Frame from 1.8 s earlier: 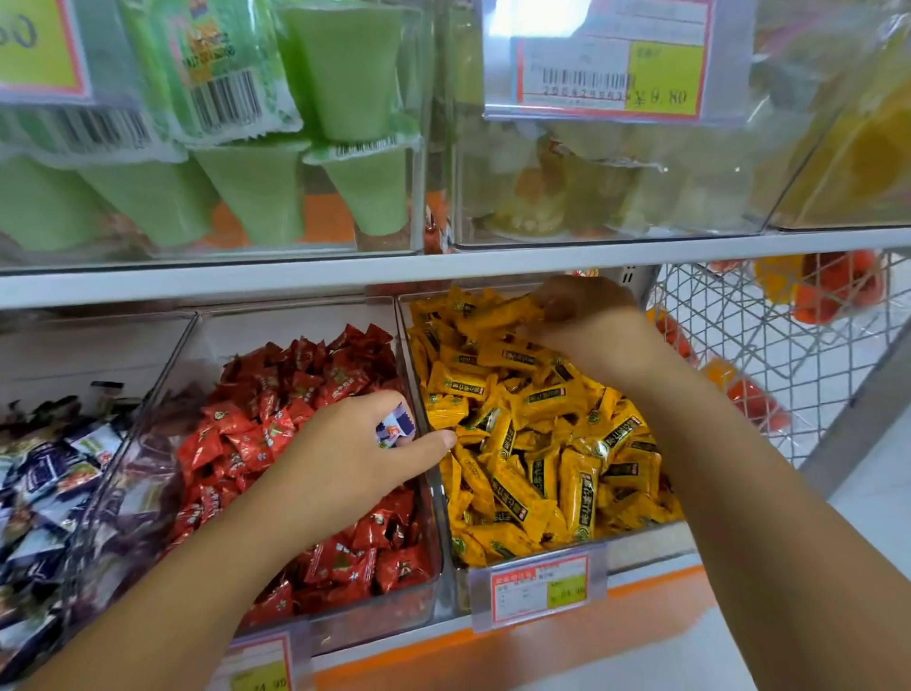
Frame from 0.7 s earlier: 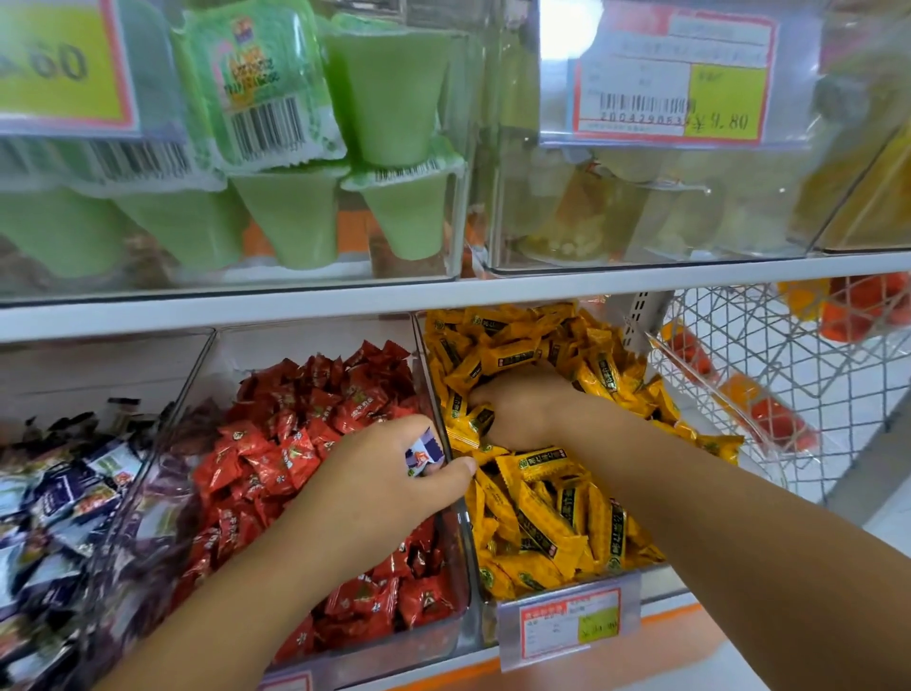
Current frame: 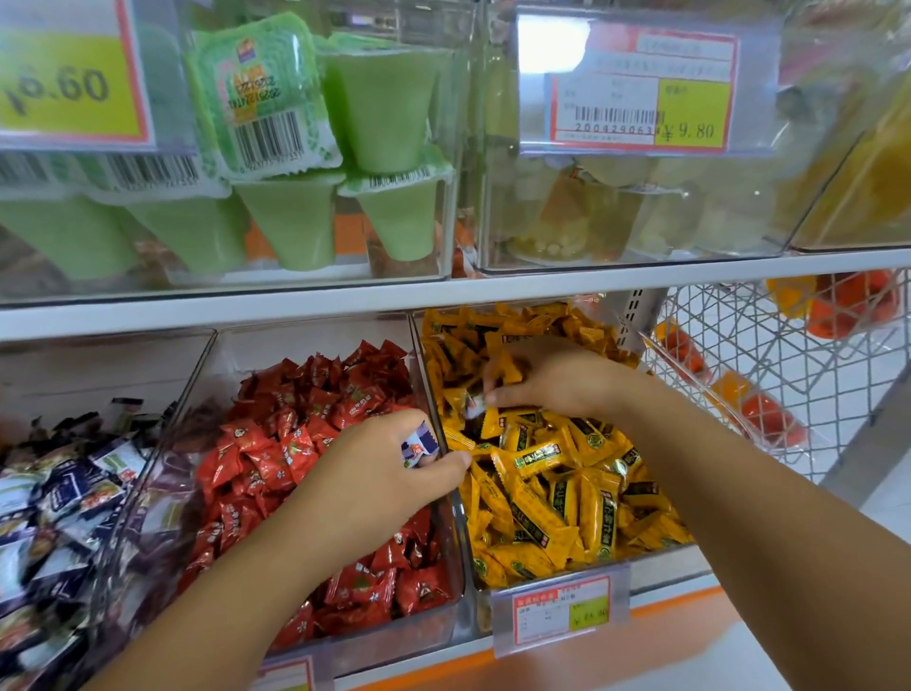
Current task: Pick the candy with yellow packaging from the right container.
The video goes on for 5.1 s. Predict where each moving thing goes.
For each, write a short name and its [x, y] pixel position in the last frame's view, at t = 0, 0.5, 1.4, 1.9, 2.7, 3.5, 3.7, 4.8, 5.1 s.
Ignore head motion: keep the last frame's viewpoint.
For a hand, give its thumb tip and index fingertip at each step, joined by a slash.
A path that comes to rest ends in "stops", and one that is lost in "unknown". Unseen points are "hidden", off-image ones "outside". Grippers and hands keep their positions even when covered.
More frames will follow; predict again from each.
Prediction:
bunch of blue and white wrapped candies: [419, 445] [418, 447] [439, 400] [435, 387] [414, 395] [411, 410] [423, 418] [421, 417] [429, 413]
blue and white wrapped candy: [474, 405] [491, 436] [470, 391] [470, 384] hidden hidden hidden hidden hidden
left hand: [469, 444]/[414, 459] [472, 444]/[414, 468] [494, 396]/[491, 380] [471, 370]/[455, 390] [457, 387]/[463, 382] [466, 406]/[455, 402] [476, 423]/[454, 388] [465, 418]/[438, 347] [468, 416]/[444, 344]
right hand: [481, 396]/[482, 392] [491, 405]/[501, 404] [488, 405]/[484, 403] [593, 361]/[588, 335] [472, 483]/[467, 416] [490, 527]/[459, 421] [462, 563]/[450, 416] [562, 413]/[544, 331] [580, 449]/[614, 365]

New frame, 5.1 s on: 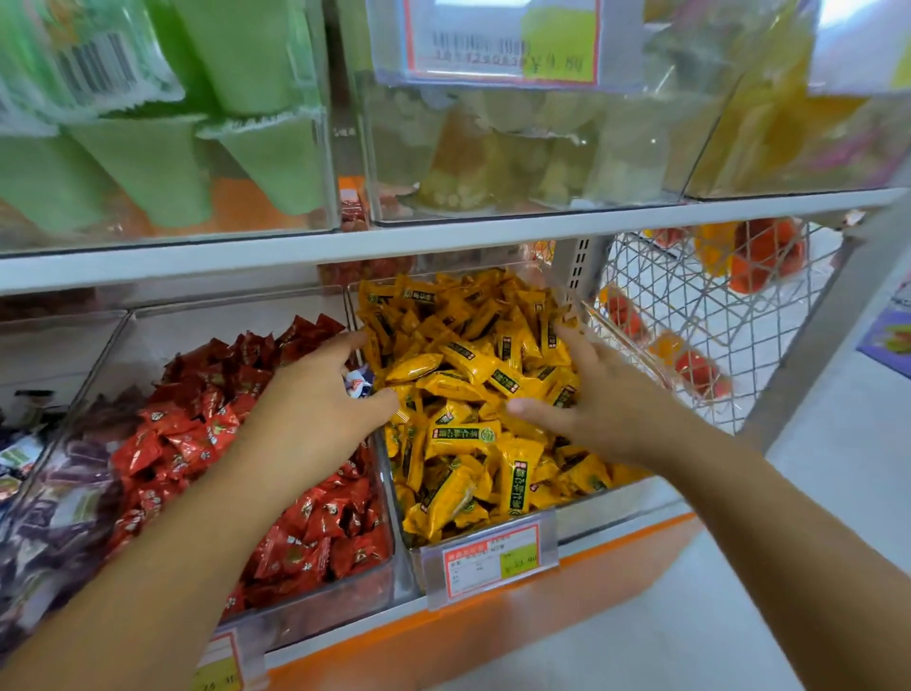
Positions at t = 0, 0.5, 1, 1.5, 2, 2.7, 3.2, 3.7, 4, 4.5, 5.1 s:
bunch of blue and white wrapped candies: [359, 382] [356, 383] [366, 363] [378, 377] [378, 375] [367, 373] [356, 373] [294, 442] [311, 428] [341, 406] [348, 405]
red wrapped candy: hidden [597, 394] [597, 394] hidden hidden [473, 363] [438, 344] hidden hidden hidden hidden
handful of yellow wrapped candies: hidden hidden hidden hidden hidden [498, 320] hidden hidden hidden hidden [554, 334]
left hand: [398, 383]/[373, 312] [395, 377]/[383, 314] [409, 355]/[396, 306] [420, 369]/[413, 316] [423, 369]/[415, 320] [412, 367]/[403, 316] [408, 375]/[391, 382] [359, 457]/[335, 460] [374, 442]/[359, 441] [406, 416]/[392, 401] [408, 409]/[396, 408]
right hand: [508, 407]/[546, 325] [418, 392]/[439, 316] [598, 339]/[564, 341] [543, 420]/[511, 381] [549, 381]/[532, 384] [467, 346]/[473, 262] [442, 327]/[435, 314] [320, 316]/[286, 287] [465, 317]/[436, 314] [561, 387]/[520, 332] [539, 345]/[528, 331]

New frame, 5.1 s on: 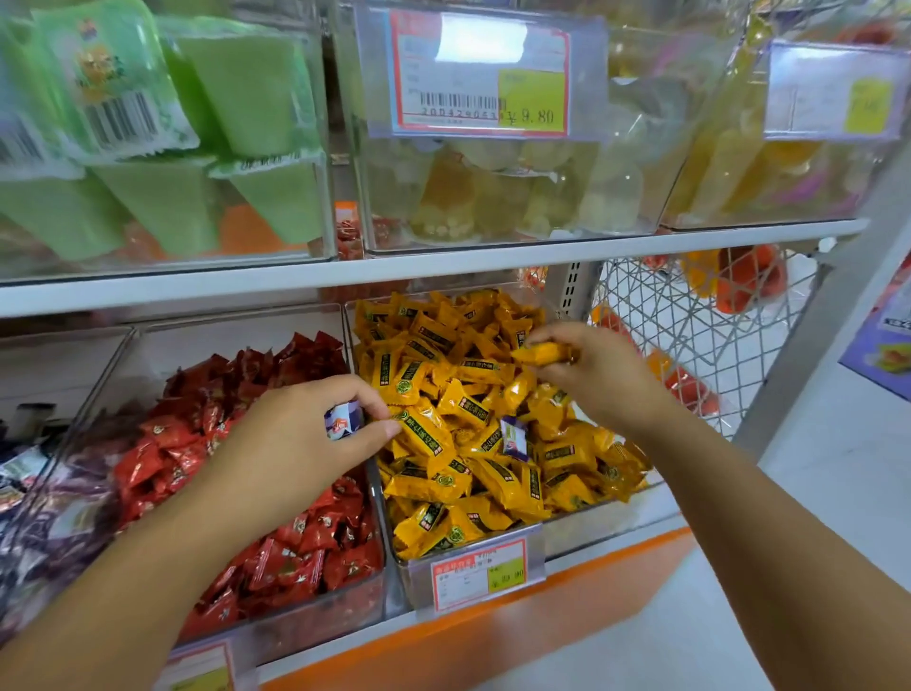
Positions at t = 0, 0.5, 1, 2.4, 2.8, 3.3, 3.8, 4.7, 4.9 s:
bunch of blue and white wrapped candies: [342, 420] [345, 417] [419, 420] [381, 387] [356, 386] [345, 386] [339, 373] [361, 382] [374, 392]
blue and white wrapped candy: [514, 439] [514, 439] [470, 395] hidden hidden hidden hidden hidden hidden
blue and white wrapped candy: hidden hidden hidden [492, 343] [492, 343] [420, 365] [416, 359] hidden hidden
handful of yellow wrapped candies: [542, 353] hidden hidden [524, 307] [475, 347] hidden hidden hidden hidden
left hand: [399, 425]/[387, 424] [403, 424]/[389, 424] [482, 434]/[486, 361] [430, 379]/[414, 389] [402, 376]/[388, 389] [386, 375]/[372, 392] [389, 358]/[397, 345] [409, 377]/[366, 409] [421, 384]/[373, 416]
right hand: [528, 363]/[517, 350] [520, 395]/[523, 399] [481, 410]/[461, 404] [504, 323]/[505, 298] [467, 358]/[453, 325] [419, 370]/[410, 338] [411, 371]/[403, 333] [453, 486]/[449, 387] [467, 415]/[472, 384]

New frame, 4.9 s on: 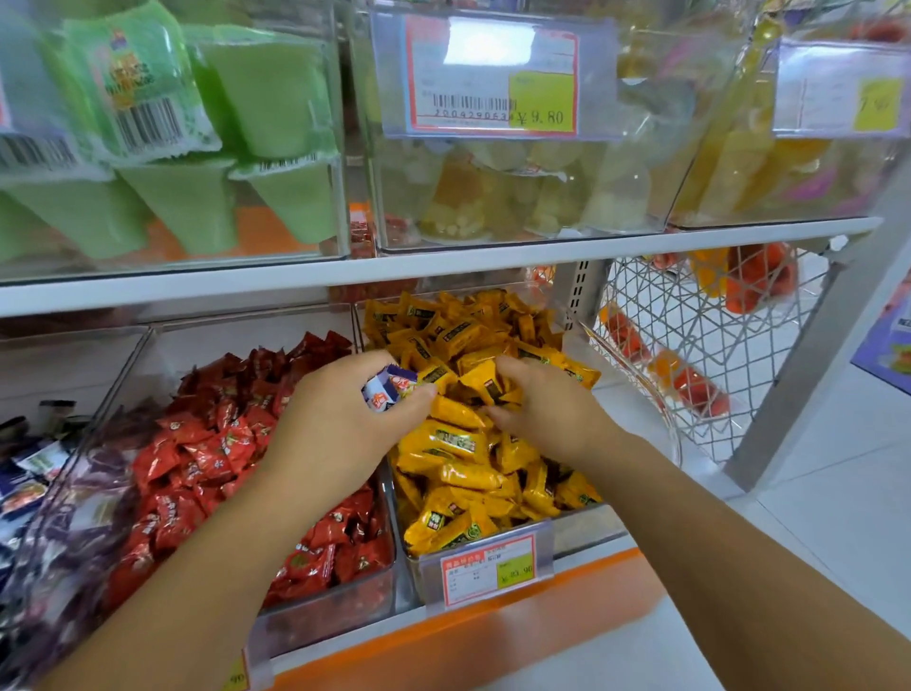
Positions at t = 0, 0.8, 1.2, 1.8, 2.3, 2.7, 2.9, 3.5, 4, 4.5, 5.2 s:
bunch of blue and white wrapped candies: [386, 389] [378, 397] [373, 408] [373, 405] stops
handful of yellow wrapped candies: hidden hidden hidden [493, 348] [499, 307] hidden hidden hidden hidden [542, 299] hidden
left hand: [432, 381]/[385, 413] [422, 396]/[387, 409] stops
right hand: [476, 413]/[481, 383] [469, 442]/[447, 363] [443, 471]/[430, 368] [478, 393]/[476, 335] [484, 305]/[485, 292] [434, 357]/[452, 273] [513, 347]/[493, 322] [513, 444]/[505, 372] [512, 436]/[500, 390] [497, 341]/[507, 298] [434, 381]/[436, 346]

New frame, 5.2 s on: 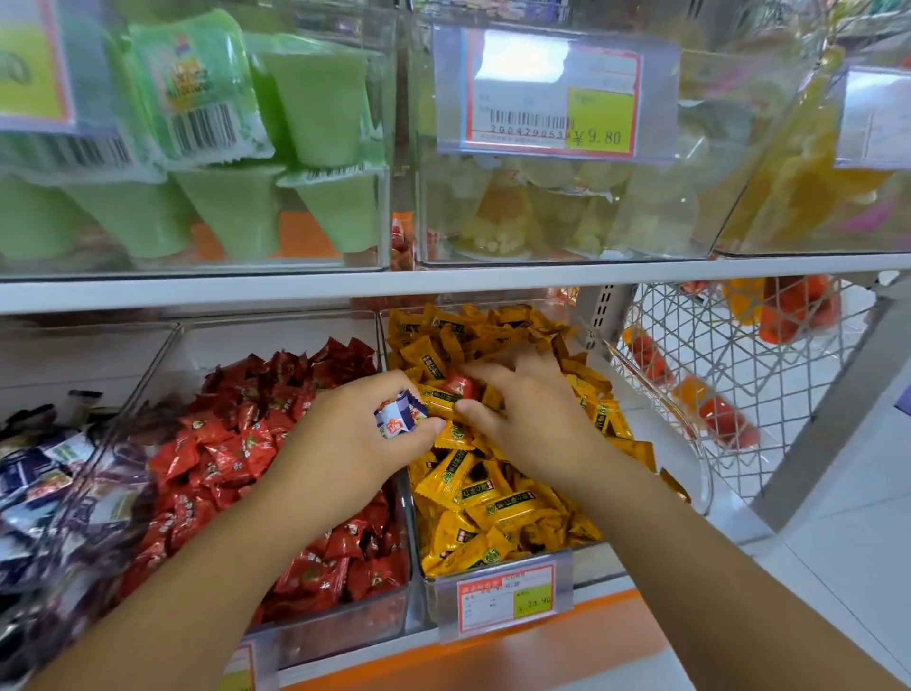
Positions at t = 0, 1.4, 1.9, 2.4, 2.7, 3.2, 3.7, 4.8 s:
bunch of blue and white wrapped candies: [400, 415] [382, 421] [382, 415] [374, 426] [369, 437] [365, 438] [369, 438] [386, 433]
handful of yellow wrapped candies: hidden hidden hidden hidden hidden [485, 385] [502, 341] [566, 401]
left hand: [443, 418]/[413, 428] [433, 426]/[407, 432] [430, 417]/[413, 426] [425, 435]/[414, 440] [422, 449]/[413, 450] [421, 453]/[412, 451] [424, 456]/[416, 451] [439, 447]/[424, 440]
right hand: [457, 396]/[460, 360] [471, 455]/[468, 389] [499, 387]/[505, 332] [444, 570]/[403, 484] [469, 480]/[425, 436] [466, 410]/[460, 372] [470, 363]/[490, 313] [543, 435]/[538, 381]

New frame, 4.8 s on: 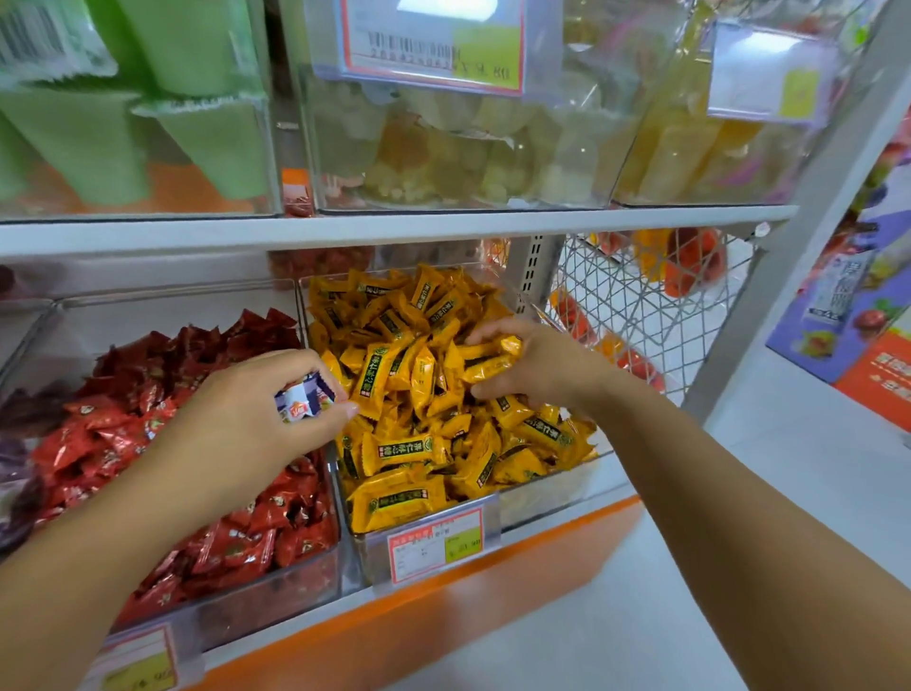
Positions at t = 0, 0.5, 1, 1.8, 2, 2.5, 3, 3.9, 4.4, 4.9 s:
bunch of blue and white wrapped candies: [303, 398] [336, 373] [332, 388] [325, 387] [324, 388] [319, 391] [319, 392] [327, 395] stops
handful of yellow wrapped candies: [491, 358] hidden hidden [506, 324] [469, 290] [440, 335] hidden hidden hidden [455, 326]
left hand: [361, 408]/[345, 402] [393, 383]/[359, 388] [386, 396]/[356, 404] [382, 397]/[347, 407] [381, 398]/[349, 403] [376, 399]/[342, 410] stops
right hand: [470, 392]/[464, 340] [539, 377]/[507, 345] [484, 488]/[477, 368] [490, 396]/[489, 360] [447, 351]/[466, 332] [420, 375]/[415, 301] [534, 459]/[509, 391] [519, 466]/[500, 427] [516, 446]/[490, 404] [413, 359]/[426, 328]

